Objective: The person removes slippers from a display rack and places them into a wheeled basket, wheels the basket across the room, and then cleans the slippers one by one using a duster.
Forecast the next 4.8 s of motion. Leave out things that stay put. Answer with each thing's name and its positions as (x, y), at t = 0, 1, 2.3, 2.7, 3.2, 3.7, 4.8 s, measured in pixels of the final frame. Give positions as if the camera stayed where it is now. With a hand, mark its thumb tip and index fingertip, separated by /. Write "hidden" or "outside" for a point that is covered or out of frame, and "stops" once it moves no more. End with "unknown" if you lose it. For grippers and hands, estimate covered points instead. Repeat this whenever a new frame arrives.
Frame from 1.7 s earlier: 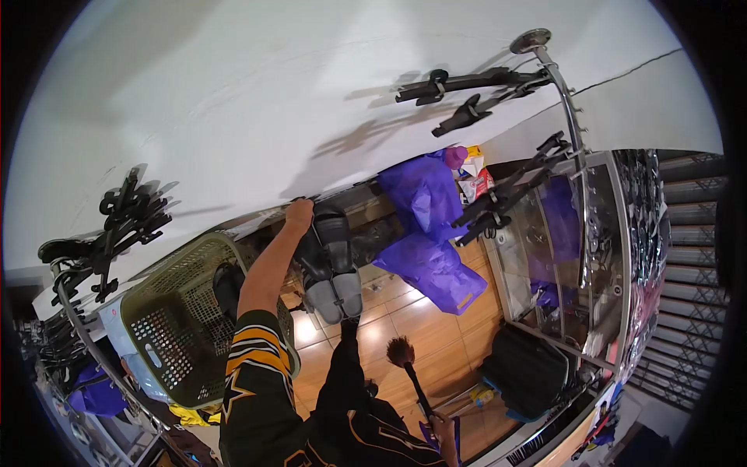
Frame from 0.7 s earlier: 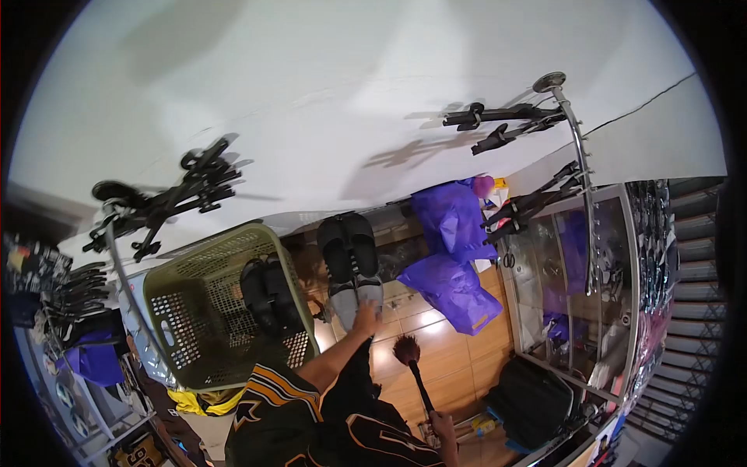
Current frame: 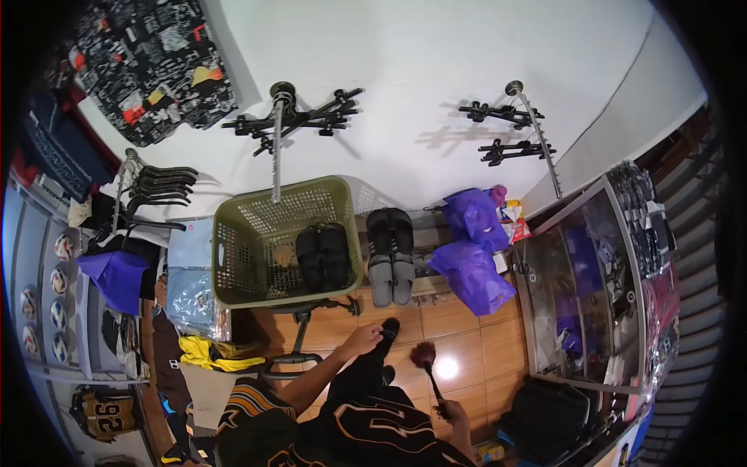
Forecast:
red feather duster with black handle: (432, 378) (383, 373) (353, 366) (361, 369) (408, 389) (475, 461) outside
pair of black slippers: (323, 257) (323, 257) (319, 255) (299, 231) (258, 294) (400, 395) (481, 403)
left hand: (381, 336)/(381, 328) (307, 251)/(308, 246) (308, 231)/(311, 224) (281, 223)/(287, 207) (229, 257)/(237, 233) (398, 370)/(426, 352) (497, 385)/(515, 369)
right hand: (438, 401)/(436, 407) (395, 406)/(394, 414) (352, 403)/(355, 408) (363, 407)/(364, 409) (406, 435)/(410, 428) outside outside

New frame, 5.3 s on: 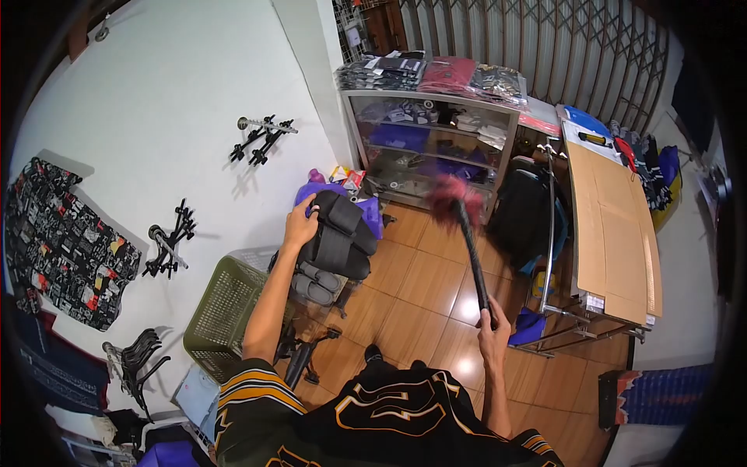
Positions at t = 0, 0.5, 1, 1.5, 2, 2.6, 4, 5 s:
red feather duster with black handle: (469, 243) (438, 279) (428, 295) (415, 269) (416, 261) (392, 323) (469, 287) (453, 215)
pair of black slippers: (340, 236) (346, 232) (357, 235) (370, 257) (374, 264) (372, 240) (367, 249) (363, 243)
left hand: (316, 210)/(313, 195) (326, 207)/(324, 192) (345, 212)/(343, 195) (362, 228)/(359, 212) (362, 236)/(362, 219) (352, 225)/(343, 208) (362, 234)/(363, 209) (341, 211)/(346, 210)
right hand: (484, 311)/(487, 299) (471, 321)/(475, 312) (471, 330)/(472, 322) (463, 314)/(462, 306) (467, 312)/(465, 304) (457, 345)/(454, 338) (484, 324)/(485, 319) (487, 305)/(480, 298)

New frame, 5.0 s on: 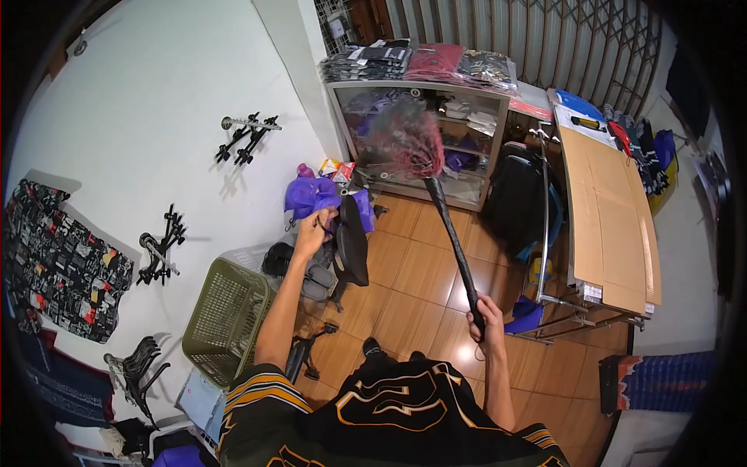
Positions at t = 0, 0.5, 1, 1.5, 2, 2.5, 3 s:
red feather duster with black handle: (441, 208) (427, 258) (440, 329) (430, 325) (416, 318) (386, 264) (370, 268)
pair of black slippers: (350, 241) (348, 239) (338, 239) (317, 259) (309, 266) (285, 256) (283, 256)
left hand: (325, 209)/(332, 207) (322, 207)/(330, 207) (321, 207)/(318, 203) (303, 244)/(313, 234) (294, 258)/(298, 250) (270, 253)/(273, 244) (266, 252)/(269, 244)
right hand: (480, 301)/(473, 293) (471, 314)/(464, 310) (456, 339)/(457, 339) (452, 340)/(453, 342) (439, 321)/(439, 326) (405, 272)/(411, 275) (388, 266)/(393, 270)

